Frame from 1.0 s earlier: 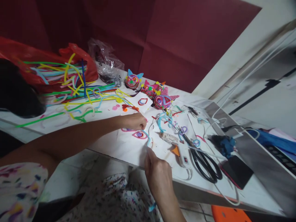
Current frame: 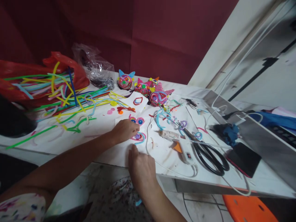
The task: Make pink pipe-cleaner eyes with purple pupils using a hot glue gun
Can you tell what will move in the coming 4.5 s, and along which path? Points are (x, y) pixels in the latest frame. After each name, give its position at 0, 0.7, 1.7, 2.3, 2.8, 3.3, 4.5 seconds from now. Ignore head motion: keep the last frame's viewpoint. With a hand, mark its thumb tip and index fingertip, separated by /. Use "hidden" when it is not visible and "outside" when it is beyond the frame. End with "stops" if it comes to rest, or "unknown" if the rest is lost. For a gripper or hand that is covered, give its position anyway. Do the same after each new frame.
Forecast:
light blue pipe cleaner: (139, 142) (139, 142) (151, 158) (148, 185) (139, 162) (139, 157) (135, 154)
left hand: (133, 130)/(135, 133) (137, 130)/(137, 134) (145, 127)/(143, 132) (143, 159)/(144, 158) (142, 159)/(143, 155) unknown
right hand: (133, 152)/(132, 149) (133, 152)/(132, 146) (159, 168)/(154, 154) (153, 172)/(154, 178) (151, 158)/(151, 157) (150, 152)/(151, 152) (151, 139)/(150, 144)

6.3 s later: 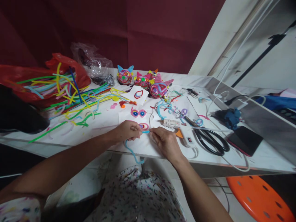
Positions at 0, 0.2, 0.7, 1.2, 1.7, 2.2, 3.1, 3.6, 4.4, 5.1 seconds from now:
light blue pipe cleaner: (127, 146) (125, 140) (128, 133) (131, 132) (129, 132) (129, 138) (129, 145) (128, 150) (159, 145) (155, 151)
left hand: (143, 135)/(140, 135) (141, 131)/(139, 131) (140, 123)/(142, 123) (142, 122)/(144, 123) (144, 123)/(145, 124) (146, 127)/(146, 129) (143, 131)/(142, 132) (142, 133)/(144, 138) (146, 122)/(144, 127) (147, 129)/(146, 133)
right hand: (152, 132)/(148, 133) (152, 131)/(147, 130) (149, 130)/(149, 132) (148, 130)/(148, 132) (153, 128)/(152, 130) (159, 130)/(157, 128) (152, 135)/(148, 136) (147, 136)/(146, 138) (156, 129)/(158, 127) (151, 134)/(155, 135)

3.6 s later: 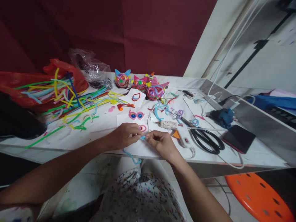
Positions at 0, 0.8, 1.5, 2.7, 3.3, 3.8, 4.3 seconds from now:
light blue pipe cleaner: (127, 152) (157, 146) (153, 152) (145, 142) (144, 142) (141, 145) (136, 145)
left hand: (140, 135)/(142, 140) (143, 124)/(142, 129) (145, 130)/(144, 135) (141, 125)/(142, 126) stops
right hand: (145, 138)/(144, 140) (153, 130)/(155, 129) (149, 135)/(152, 136) unknown

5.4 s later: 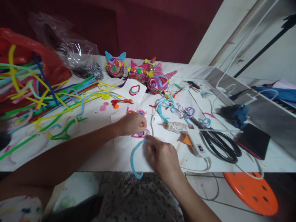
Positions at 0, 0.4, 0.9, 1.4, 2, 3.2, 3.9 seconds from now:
left hand: (141, 127)/(143, 130) (141, 128)/(142, 130) (141, 128)/(141, 130) (141, 127)/(142, 130) (141, 137)/(140, 136) (144, 132)/(145, 137) (144, 134)/(144, 139)
right hand: (149, 145)/(145, 143) (149, 146)/(146, 141) (150, 148)/(144, 143) (148, 148)/(144, 150) (153, 148)/(147, 143) (155, 150)/(150, 153) (174, 153)/(166, 152)

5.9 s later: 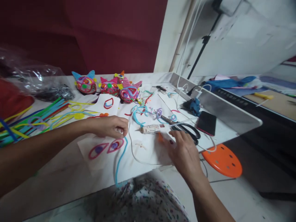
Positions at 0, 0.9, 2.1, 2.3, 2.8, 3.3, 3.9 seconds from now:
light blue pipe cleaner: (119, 160) (123, 167) (117, 176) (122, 173) (121, 167) (115, 174) (104, 162)
large black scissors: (179, 128) (179, 128) (204, 120) (207, 112) (239, 113) (217, 166) (130, 210)
left hand: (121, 135)/(122, 138) (114, 139)/(111, 146) (107, 151)/(105, 155) (108, 150)/(105, 154) (106, 149)/(104, 153) (101, 155)/(100, 157) (95, 160)/(96, 161)
right hand: (167, 137)/(168, 134) (197, 124)/(202, 123) (209, 121)/(200, 119) (210, 111)/(201, 111) (236, 96)/(234, 98) (199, 184)/(178, 162) outside

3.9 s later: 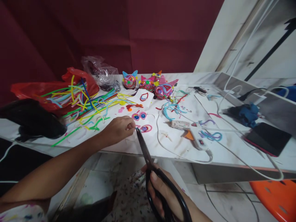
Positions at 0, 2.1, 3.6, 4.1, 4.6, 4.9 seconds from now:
light blue pipe cleaner: (138, 131) (143, 161) (143, 161) (162, 165) (177, 134) (188, 112)
large black scissors: (151, 168) (151, 154) (226, 129) stops
right hand: (150, 173)/(141, 174) (142, 147)/(145, 159) (226, 131)/(233, 125) (161, 183)/(153, 171) unknown

